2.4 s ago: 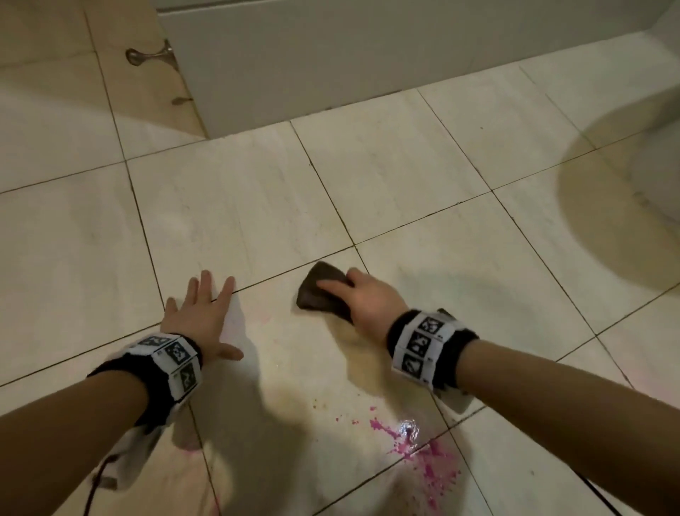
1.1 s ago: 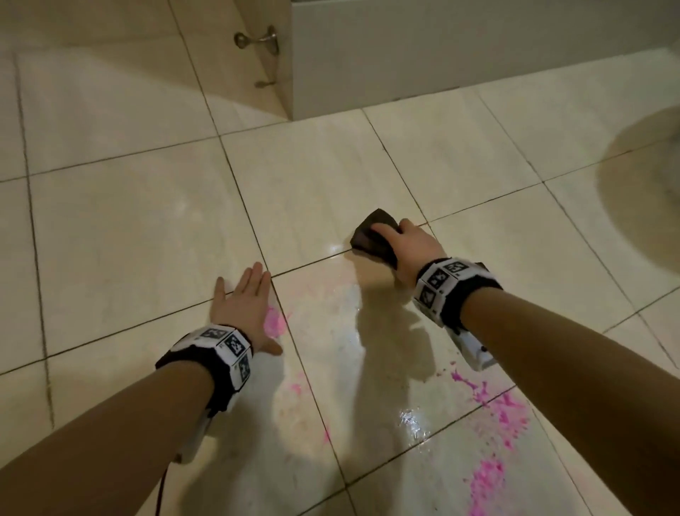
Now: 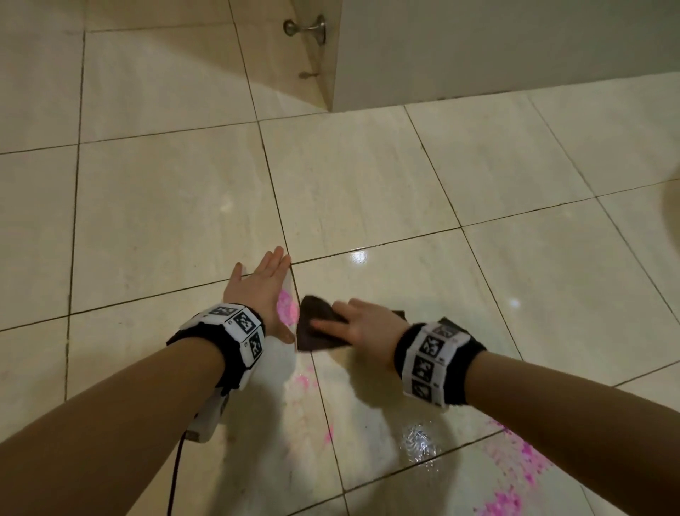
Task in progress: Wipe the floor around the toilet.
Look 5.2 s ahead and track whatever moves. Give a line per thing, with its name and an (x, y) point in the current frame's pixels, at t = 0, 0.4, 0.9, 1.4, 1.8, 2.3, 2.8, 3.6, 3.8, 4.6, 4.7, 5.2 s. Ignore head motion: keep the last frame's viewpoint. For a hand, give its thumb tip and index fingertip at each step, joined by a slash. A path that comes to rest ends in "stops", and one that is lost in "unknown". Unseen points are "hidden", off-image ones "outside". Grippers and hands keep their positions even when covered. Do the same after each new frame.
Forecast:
dark brown cleaning cloth: (324, 326) (338, 249) (333, 432) (366, 407) (437, 335) (410, 445) (534, 341) (567, 365) (534, 419) (434, 332) (412, 330) (289, 295)
left hand: (293, 337)/(286, 251) (295, 334)/(271, 258) (305, 403)/(309, 299) (304, 420)/(329, 325) (304, 420)/(330, 324) (304, 420)/(330, 322) (303, 420)/(328, 321) (304, 420)/(329, 323) (304, 420)/(329, 322) (265, 436)/(284, 323) (234, 444)/(245, 323) (177, 405)/(171, 302)
right hand: (353, 346)/(314, 322) (353, 267)/(329, 232) (381, 468)/(329, 441) (410, 475)/(371, 430) (459, 356)/(430, 316) outside/(407, 455) (550, 369)/(532, 323) (585, 391)/(564, 343) (556, 451)/(522, 406) (449, 348)/(420, 311) (431, 349)/(399, 311) (304, 313)/(291, 281)

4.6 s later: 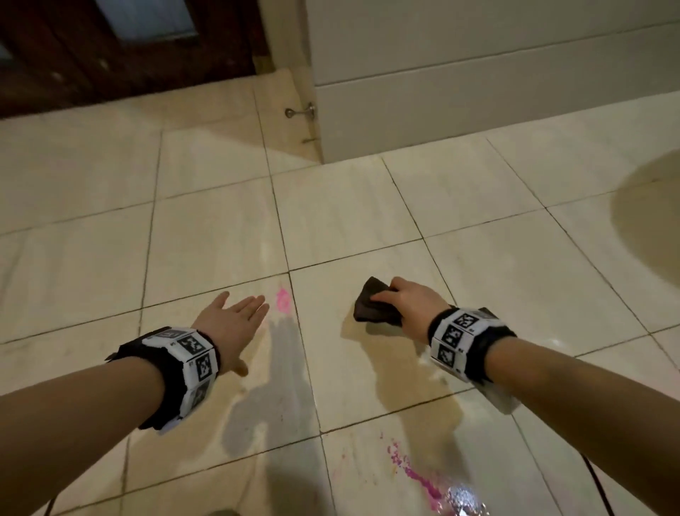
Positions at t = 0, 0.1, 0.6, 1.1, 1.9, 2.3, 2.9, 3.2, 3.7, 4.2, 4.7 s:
dark brown cleaning cloth: (376, 304) (358, 302) (272, 284) (296, 280) (282, 272) (209, 394) (266, 394) (234, 474) (213, 468) (236, 337) (170, 464)
left hand: (251, 367)/(267, 297) (230, 368)/(241, 295) (199, 355)/(199, 289) (179, 389)/(180, 327) (181, 389)/(181, 332) (181, 388)/(182, 327) (173, 410)/(187, 337) (170, 412)/(188, 340) (155, 414)/(187, 342) (148, 423)/(160, 345) (145, 424)/(149, 349)
right hand: (386, 314)/(367, 290) (371, 314)/(350, 290) (284, 293)/(278, 275) (305, 303)/(303, 271) (295, 291)/(287, 260) (234, 416)/(207, 392) (283, 411)/(263, 381) (245, 474)/(234, 455) (233, 493)/(215, 465) (255, 361)/(242, 326) (200, 481)/(174, 467)

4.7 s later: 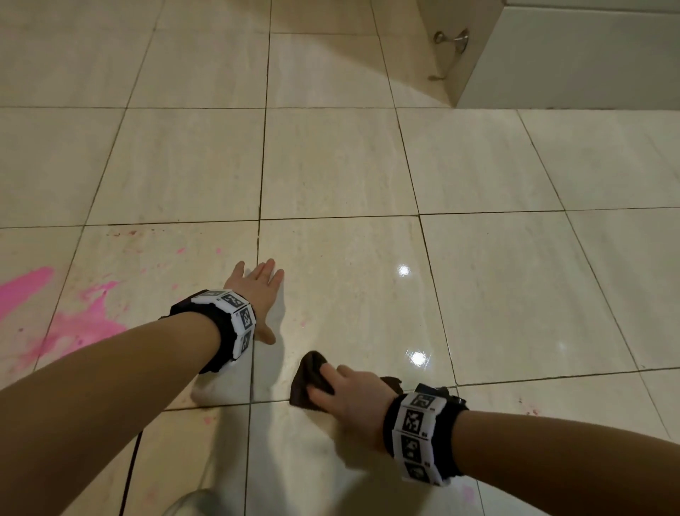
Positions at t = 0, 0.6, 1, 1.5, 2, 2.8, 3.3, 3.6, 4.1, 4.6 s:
dark brown cleaning cloth: (314, 383) (341, 262) (327, 342) (344, 347) (282, 207) (335, 391) (316, 217) (336, 238) (389, 341) (344, 288)
left hand: (275, 338)/(277, 264) (252, 329)/(265, 265) (277, 298)/(302, 268) (316, 351)/(355, 327) (282, 218)/(280, 198) (287, 419)/(330, 396) (308, 228)/(316, 196) (313, 256)/(337, 231) (376, 346)/(400, 335) (284, 312)/(311, 241)
right hand: (345, 406)/(312, 387) (359, 295)/(339, 255) (336, 311)/(322, 272) (402, 310)/(374, 278) (408, 306)/(386, 272) (406, 299)/(384, 270) (429, 311)/(408, 287) (434, 314)/(410, 289) (439, 314)/(420, 295) (369, 309)/(335, 272)

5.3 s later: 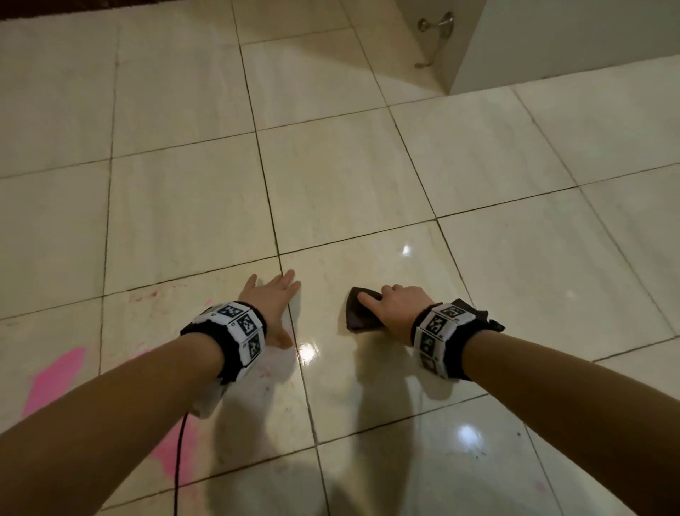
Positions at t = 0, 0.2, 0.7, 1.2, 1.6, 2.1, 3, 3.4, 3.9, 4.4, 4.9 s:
dark brown cleaning cloth: (367, 311) (360, 286) (304, 208) (281, 239) (280, 272) (282, 317) (250, 413) (267, 289) (214, 413) (229, 287) (208, 269)
left hand: (292, 344)/(299, 277) (276, 344)/(296, 279) (280, 328)/(291, 278) (215, 316)/(216, 275) (206, 323)/(213, 281) (216, 351)/(238, 302) (183, 347)/(188, 288) (181, 384)/(188, 323) (143, 378)/(139, 318) (133, 361)/(144, 319) (89, 352)/(112, 324)
right hand: (383, 325)/(362, 294) (368, 298)/(361, 270) (313, 223)/(312, 197) (288, 259)/(284, 228) (296, 299)/(281, 262) (293, 336)/(283, 299) (261, 430)/(245, 394) (278, 306)/(273, 272) (245, 455)/(212, 419) (232, 302)/(234, 268) (215, 280)/(212, 248)

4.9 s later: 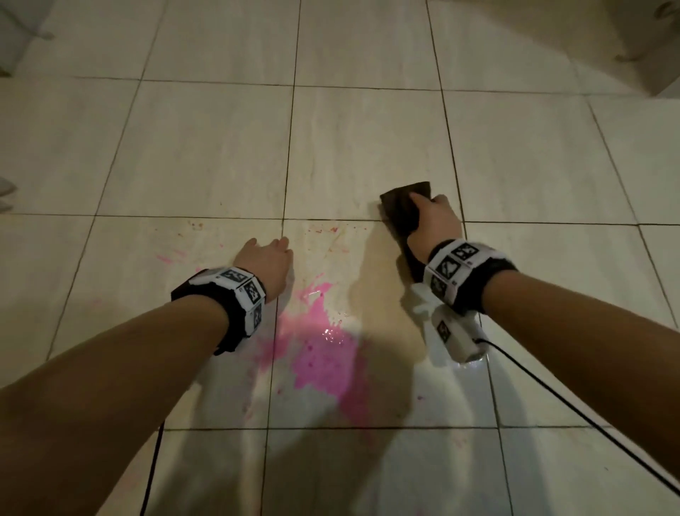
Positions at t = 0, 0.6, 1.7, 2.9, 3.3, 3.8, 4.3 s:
dark brown cleaning cloth: (404, 217) (337, 284) (328, 209) (299, 369) (325, 383) (423, 284) (447, 358)
left hand: (274, 271)/(288, 249) (258, 273)/(266, 256) (236, 283)/(263, 247) (248, 300)/(296, 265) (259, 306)/(306, 272) (278, 311)/(324, 281) (287, 307)/(325, 281)
right hand: (413, 229)/(410, 197) (354, 292)/(327, 260) (342, 234)/(329, 205) (321, 413)/(297, 373) (336, 417)/(330, 406) (438, 313)/(424, 262) (446, 397)/(456, 338)

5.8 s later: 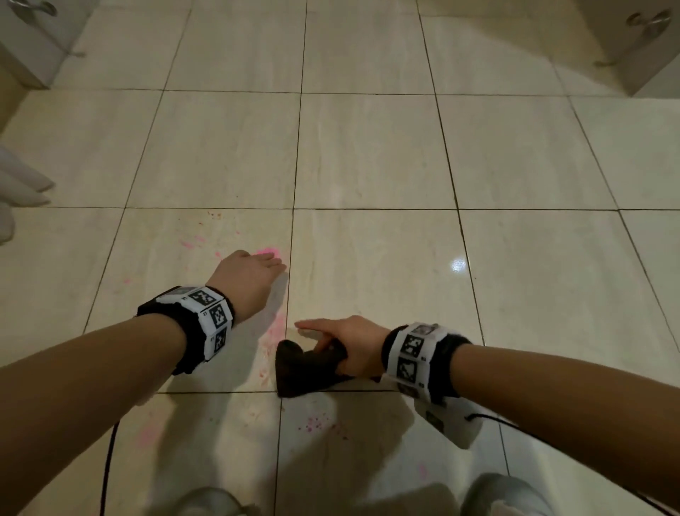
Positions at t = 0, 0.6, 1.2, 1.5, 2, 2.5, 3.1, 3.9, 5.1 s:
dark brown cleaning cloth: (311, 367) (348, 350) (242, 210) (205, 150) (252, 179) (270, 295) (211, 230) (135, 224) (187, 309)
left hand: (263, 281)/(286, 263) (317, 400)/(346, 348) (233, 234)/(233, 199) (186, 171)/(191, 138) (238, 186)/(255, 168) (256, 296)/(284, 286) (196, 244)/(213, 213) (125, 249)/(132, 213) (169, 322)/(191, 287)
right hand: (336, 365)/(298, 321) (333, 261)/(314, 244) (345, 258)/(327, 241) (331, 274)/(306, 238) (322, 279)/(309, 241) (334, 262)/(316, 227) (310, 274)/(294, 237) (309, 268)/(298, 241) (298, 278)/(280, 250)

